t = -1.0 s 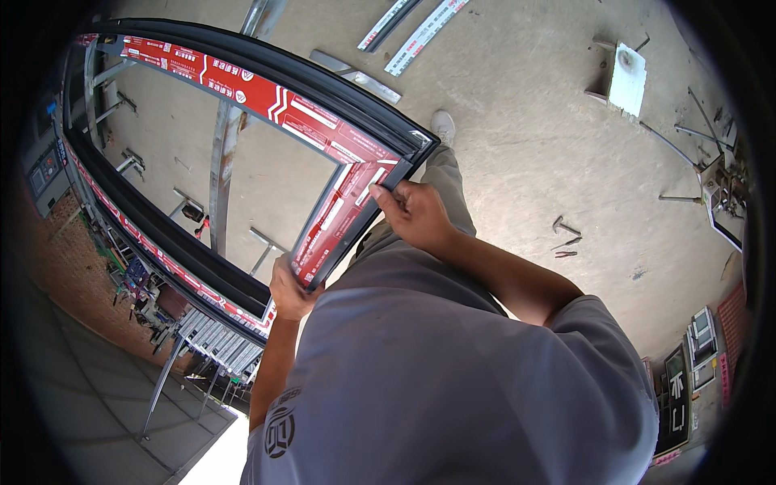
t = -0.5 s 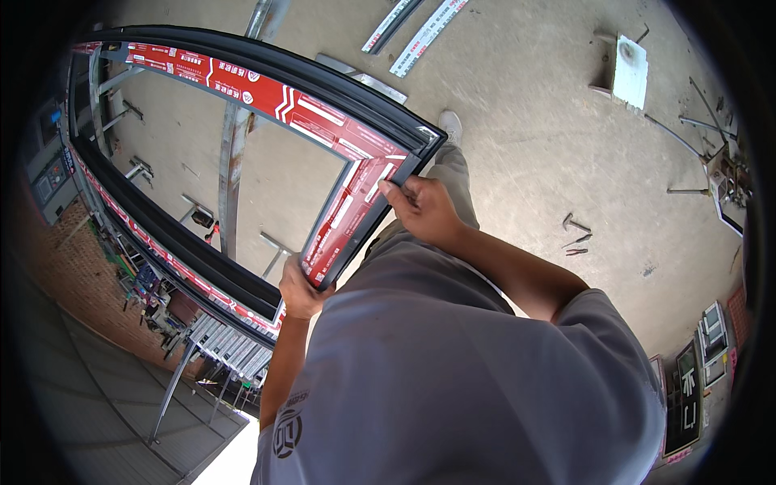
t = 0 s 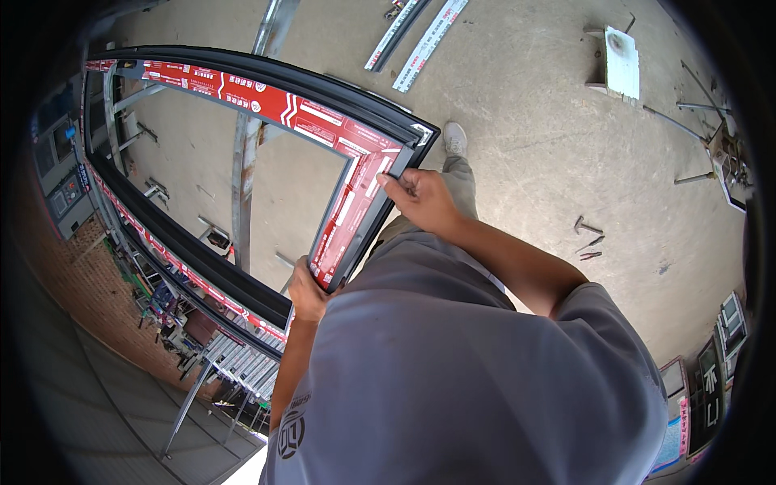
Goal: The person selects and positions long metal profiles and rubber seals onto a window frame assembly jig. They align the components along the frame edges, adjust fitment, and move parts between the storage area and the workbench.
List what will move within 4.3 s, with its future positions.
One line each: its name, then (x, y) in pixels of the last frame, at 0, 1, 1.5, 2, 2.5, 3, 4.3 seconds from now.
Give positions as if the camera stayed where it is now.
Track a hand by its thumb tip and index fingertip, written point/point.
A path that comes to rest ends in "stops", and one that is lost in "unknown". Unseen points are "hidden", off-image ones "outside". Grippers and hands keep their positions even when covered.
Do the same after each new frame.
window sash with red protective film: (330, 257) (336, 250) (340, 253) (341, 249) (336, 243) (349, 233) (326, 264)
left hand: (344, 280)/(307, 255) (339, 268)/(311, 247) (344, 276)/(314, 247) (344, 271)/(314, 247) (346, 272)/(316, 247) (356, 263)/(325, 241) (320, 320)/(292, 307)
right hand: (380, 184)/(407, 202) (392, 162)/(406, 183) (398, 156)/(416, 179) (400, 149)/(417, 175) (396, 155)/(415, 176) (372, 184)/(400, 204) (375, 165)/(400, 186)

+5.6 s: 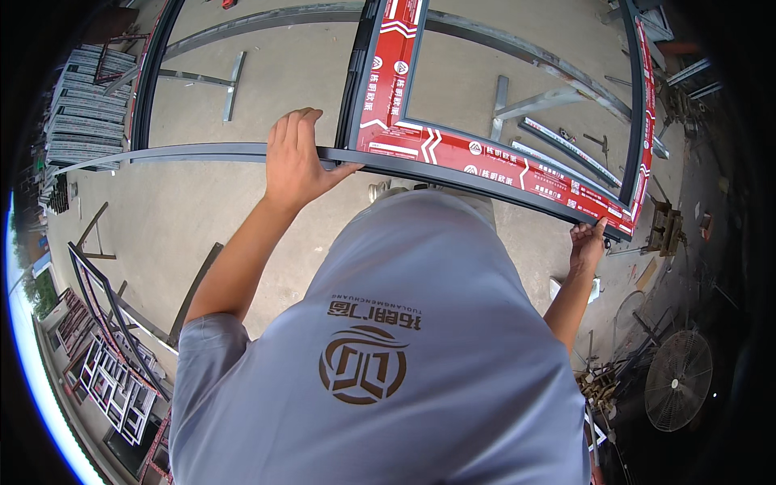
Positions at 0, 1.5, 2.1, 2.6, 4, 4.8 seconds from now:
window sash with red protective film: (503, 166) (501, 168) (504, 169) (516, 175) (518, 168) (522, 171)
left hand: (355, 163)/(325, 118) (363, 155)/(315, 171) (354, 152)/(311, 169) (345, 149)/(305, 165) (331, 136)/(298, 155) (339, 138)/(306, 157)
right hand: (606, 220)/(589, 227) (606, 220)/(591, 229) (593, 215)/(575, 223) (575, 207)/(556, 215) (564, 198)/(547, 208) (607, 218)/(593, 223)

